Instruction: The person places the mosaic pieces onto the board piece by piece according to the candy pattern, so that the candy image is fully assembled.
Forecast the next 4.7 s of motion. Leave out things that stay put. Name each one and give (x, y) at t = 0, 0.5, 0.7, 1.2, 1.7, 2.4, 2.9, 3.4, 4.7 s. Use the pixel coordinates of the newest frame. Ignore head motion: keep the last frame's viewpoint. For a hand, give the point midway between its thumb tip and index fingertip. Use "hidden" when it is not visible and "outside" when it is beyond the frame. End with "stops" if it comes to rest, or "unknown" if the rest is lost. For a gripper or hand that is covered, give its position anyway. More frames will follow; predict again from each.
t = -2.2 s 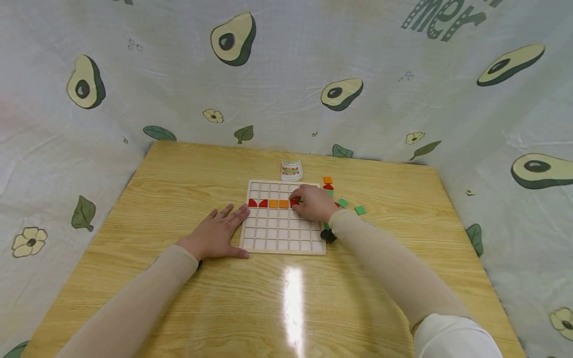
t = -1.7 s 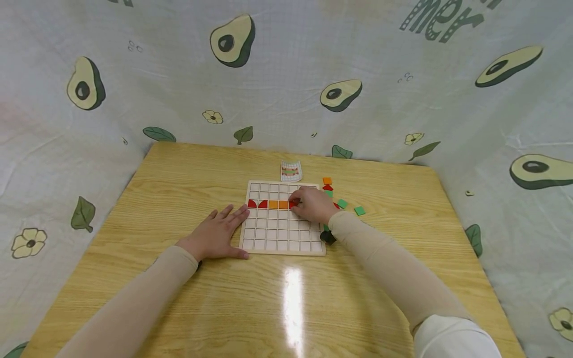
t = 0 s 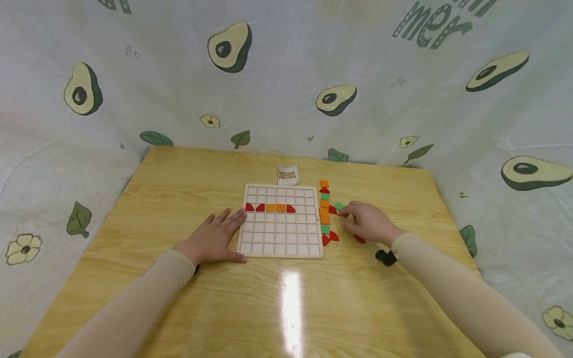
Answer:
red quarter-circle tile: (360, 239) (360, 239) (360, 238) (360, 235) (361, 236) (361, 236) (358, 230) (316, 206) (301, 209)
right hand: (342, 223) (369, 240) (366, 240) (362, 238) (366, 238) (364, 240) (362, 233) (318, 210) (303, 212)

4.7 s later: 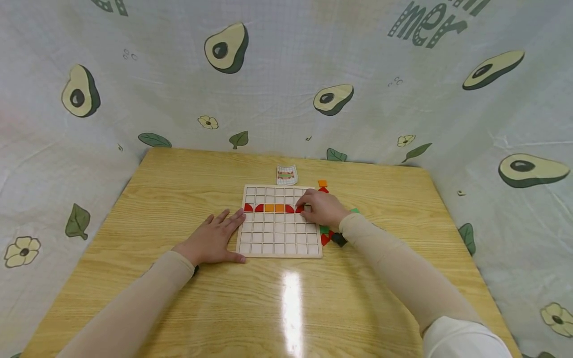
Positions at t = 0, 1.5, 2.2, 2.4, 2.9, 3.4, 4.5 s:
orange square tile: hidden (325, 220) (330, 219) (330, 219) (331, 219) (333, 219) (257, 214)
right hand: (301, 212) (329, 223) (333, 223) (332, 223) (334, 222) (336, 221) (259, 214)

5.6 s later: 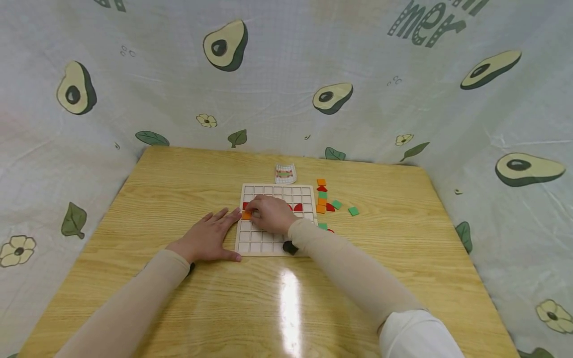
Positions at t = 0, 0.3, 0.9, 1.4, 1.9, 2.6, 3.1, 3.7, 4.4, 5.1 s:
green square tile: (354, 211) (354, 211) (355, 210) (355, 212) (353, 212) (353, 212) (343, 207) (292, 200) (258, 216) (257, 216)
right hand: (249, 216) (282, 210) (358, 211) (356, 213) (357, 215) (356, 216) (347, 210) (293, 202) (257, 217) (265, 215)

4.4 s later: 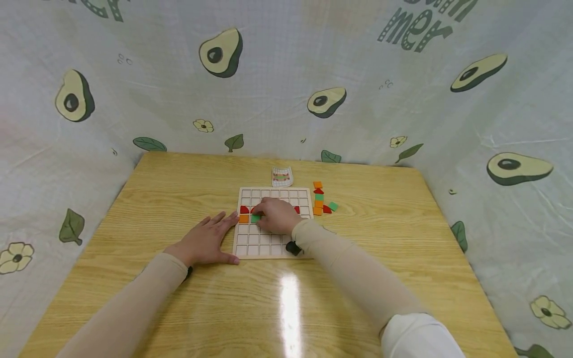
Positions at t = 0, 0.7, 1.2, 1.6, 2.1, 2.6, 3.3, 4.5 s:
green square tile: (333, 206) (333, 206) (333, 206) (333, 206) (334, 206) (335, 206) (339, 206) (265, 218)
right hand: (254, 219) (262, 218) (327, 206) (338, 208) (338, 208) (338, 208) (343, 208) (266, 220)

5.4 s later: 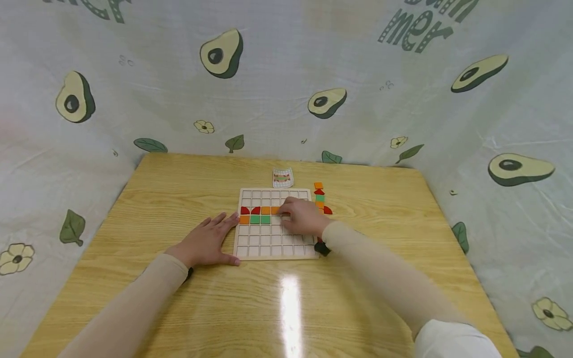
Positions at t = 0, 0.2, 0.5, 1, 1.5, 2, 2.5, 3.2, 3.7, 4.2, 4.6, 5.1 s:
green square tile: (320, 230) (320, 230) (320, 230) (324, 225) (325, 224) (330, 222) (331, 219) (320, 214) (281, 217) (276, 219) stops
right hand: (281, 221) (306, 220) (324, 228) (327, 228) (327, 227) (331, 225) (334, 221) (321, 217) (281, 218) (275, 221) (277, 220) (312, 204)

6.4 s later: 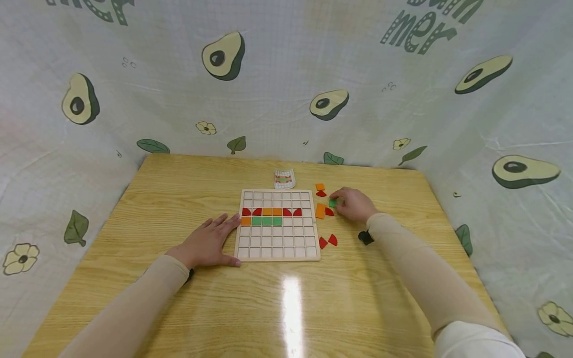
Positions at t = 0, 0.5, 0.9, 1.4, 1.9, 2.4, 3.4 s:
green square tile: (332, 203) (334, 203) (337, 205) (327, 206) (291, 218) (288, 221) (288, 221)
right hand: (337, 204) (337, 206) (340, 206) (330, 208) (293, 220) (288, 222) (323, 217)

